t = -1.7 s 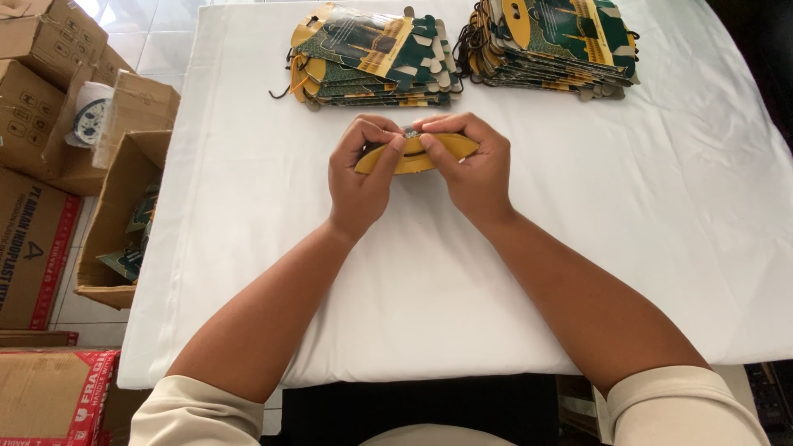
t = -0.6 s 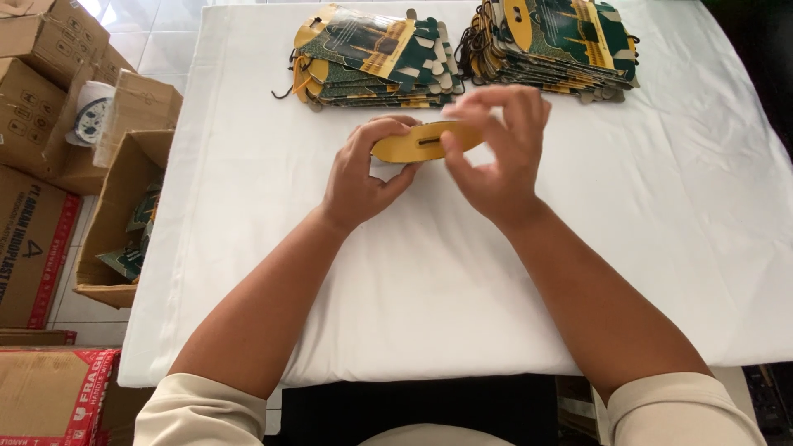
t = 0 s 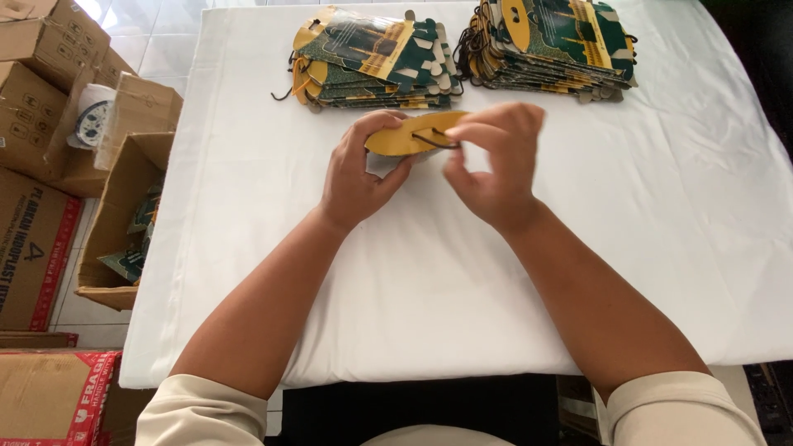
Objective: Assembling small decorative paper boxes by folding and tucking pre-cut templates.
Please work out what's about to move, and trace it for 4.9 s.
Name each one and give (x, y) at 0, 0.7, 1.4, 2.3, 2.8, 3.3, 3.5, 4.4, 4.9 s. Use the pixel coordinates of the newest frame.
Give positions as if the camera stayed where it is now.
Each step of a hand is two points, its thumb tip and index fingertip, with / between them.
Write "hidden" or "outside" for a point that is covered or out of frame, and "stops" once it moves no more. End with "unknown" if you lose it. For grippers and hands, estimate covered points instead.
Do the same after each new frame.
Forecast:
green and gold paper gift box with cord handle: (419, 138) (407, 117) (257, 57) (144, 222) stops
green and gold paper gift box with cord handle: (368, 46) (368, 46) (368, 46) (368, 46) (333, 59) (274, 85) (313, 172) (388, 144) (392, 153)
left hand: (412, 157)/(396, 122) (387, 154)/(387, 118) (232, 62)/(211, 67) (385, 152)/(383, 138) (381, 154)/(380, 139) (386, 131)/(334, 80) (390, 145)/(379, 130) (385, 146)/(372, 128) (374, 135)/(359, 121)
right hand: (453, 143)/(449, 134) (424, 163)/(442, 111) (560, 217)/(563, 190) (408, 144)/(415, 132) (385, 72)/(377, 55) (408, 93)/(398, 62) (423, 144)/(448, 106) (430, 135)/(440, 106) (427, 133)/(445, 145)

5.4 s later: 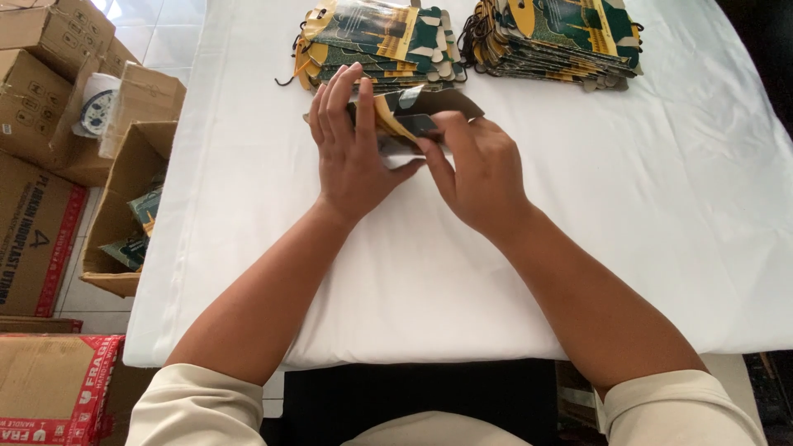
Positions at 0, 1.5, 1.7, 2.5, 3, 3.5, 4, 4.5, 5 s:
green and gold paper gift box with cord handle: (403, 120) (415, 131) (410, 133) (410, 133) (406, 129) (406, 113) (418, 122) (420, 117) (423, 115)
left hand: (432, 140)/(372, 83) (393, 141)/(398, 121) (393, 143)/(389, 124) (362, 122)/(368, 118) (360, 103)/(372, 90) (416, 158)/(418, 118) (419, 165)/(413, 131) (409, 163)/(415, 145) (410, 163)/(416, 149)
right hand: (426, 140)/(432, 128) (433, 128)/(416, 106) (429, 131)/(409, 121) (450, 115)/(438, 104) (449, 127)/(428, 106) (425, 145)/(439, 100) (419, 160)/(432, 126) (420, 157)/(423, 136) (420, 156)/(417, 150)

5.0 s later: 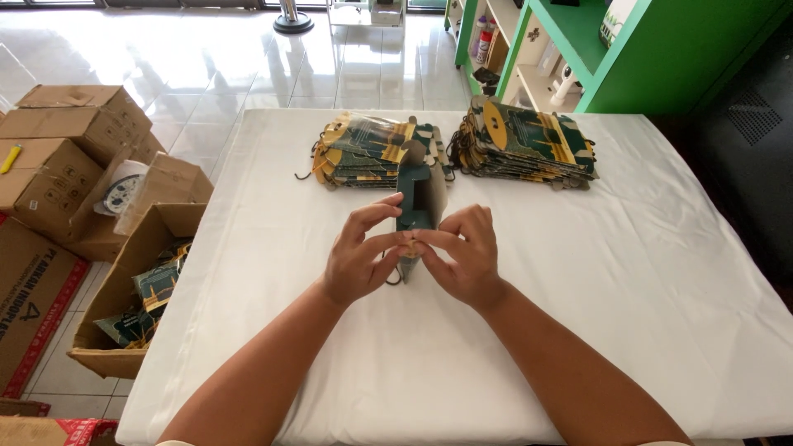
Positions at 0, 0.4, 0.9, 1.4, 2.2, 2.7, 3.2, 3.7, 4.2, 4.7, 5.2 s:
left hand: (408, 248)/(413, 238) (411, 248)/(406, 241) (388, 238)/(356, 183) (401, 241)/(399, 201) (423, 255)/(419, 220) (422, 256)/(411, 240) (420, 257)/(406, 240) (390, 231)/(372, 216) (400, 242)/(399, 228) (410, 246)/(385, 245) (413, 249)/(388, 246)
right hand: (416, 243)/(414, 238) (417, 244)/(421, 236) (411, 265)/(426, 230) (447, 212)/(436, 198) (425, 233)/(434, 219) (418, 241)/(417, 235) (416, 244)/(409, 236) (474, 221)/(485, 167) (415, 232)/(419, 228) (420, 224)/(425, 225) (416, 233)/(430, 238)

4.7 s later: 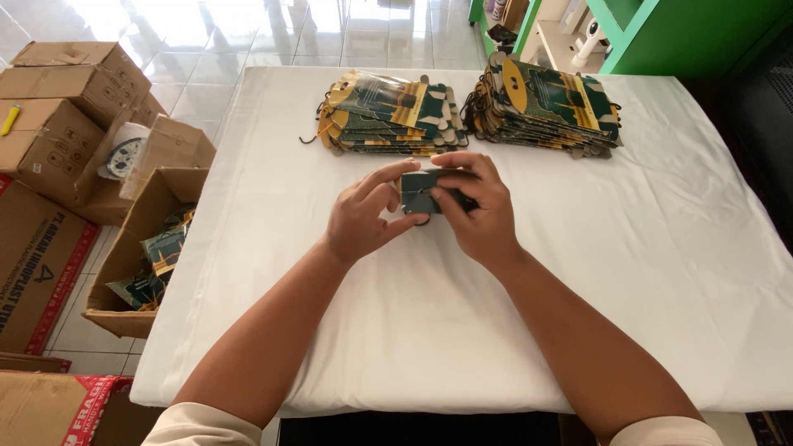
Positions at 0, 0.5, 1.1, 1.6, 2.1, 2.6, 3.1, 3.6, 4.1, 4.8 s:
green and gold paper gift box with cord handle: (428, 191) (429, 191) (427, 191) (420, 182) (417, 194) (414, 193) (405, 182) (415, 171) (416, 167) (414, 178)
left hand: (419, 213)/(394, 211) (423, 216)/(397, 212) (419, 215)/(396, 208) (405, 193)/(417, 158) (409, 200)/(419, 185) (424, 212)/(420, 198) (416, 191)/(407, 191) (402, 194)/(399, 165) (398, 183)/(391, 167) (419, 241)/(403, 169)
right hand: (431, 189)/(437, 190) (427, 199)/(442, 204) (424, 204)/(437, 204) (472, 185)/(434, 168) (429, 199)/(433, 189) (423, 198)/(428, 189) (426, 202)/(425, 177) (440, 189)/(442, 160) (443, 187)/(451, 158) (409, 235)/(424, 176)

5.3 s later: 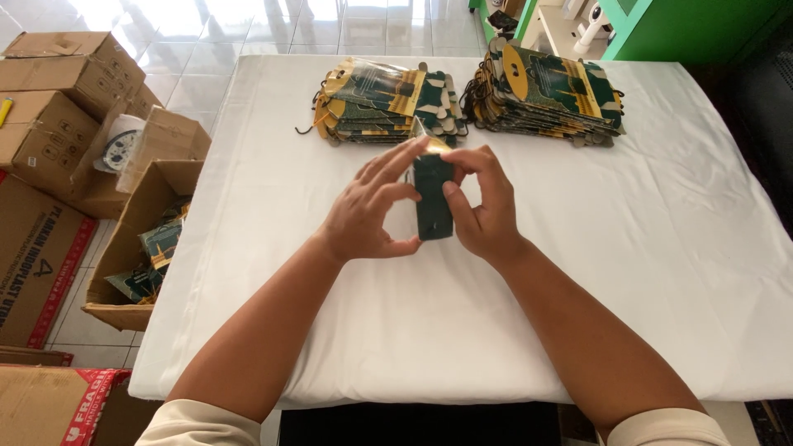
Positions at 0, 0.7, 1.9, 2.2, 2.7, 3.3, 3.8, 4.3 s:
green and gold paper gift box with cord handle: (431, 192) (431, 194) (421, 174) (417, 165) (417, 189) (424, 188) (414, 114) (422, 176)
left hand: (429, 237)/(422, 196) (427, 237)/(418, 199) (436, 223)/(406, 182) (424, 211)/(366, 128) (418, 221)/(401, 171) (422, 209)/(411, 160) (400, 167)/(369, 139) (419, 193)/(379, 133)
right hand: (452, 183)/(442, 154) (427, 196)/(439, 168) (413, 214)/(449, 137) (425, 193)/(448, 137) (427, 208)/(431, 163) (435, 205)/(438, 171) (471, 145)/(542, 105) (434, 185)/(456, 145)

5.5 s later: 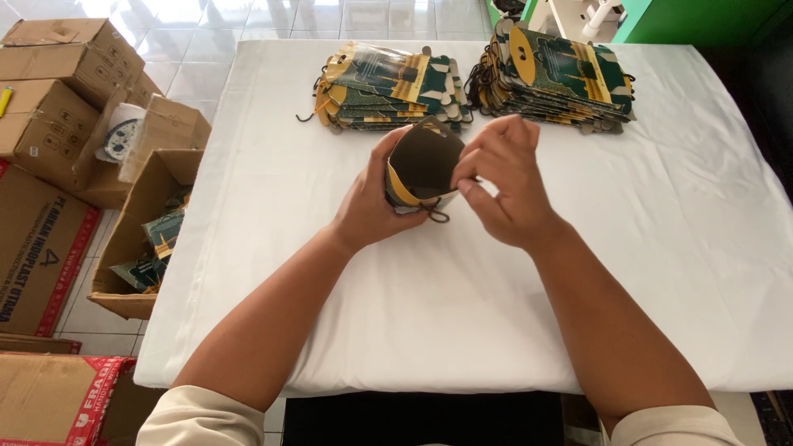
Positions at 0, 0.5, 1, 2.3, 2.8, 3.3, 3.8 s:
left hand: (435, 213)/(405, 126) (438, 212)/(407, 129) (439, 207)/(394, 118) (405, 168)/(411, 153) (407, 168)/(392, 155) (406, 166)/(387, 155) (404, 161)/(381, 119)
right hand: (462, 180)/(455, 187) (489, 148)/(490, 144) (454, 170)/(455, 134) (444, 167)/(434, 148) (449, 166)/(453, 146) (451, 163)/(456, 145) (444, 169)/(462, 127)

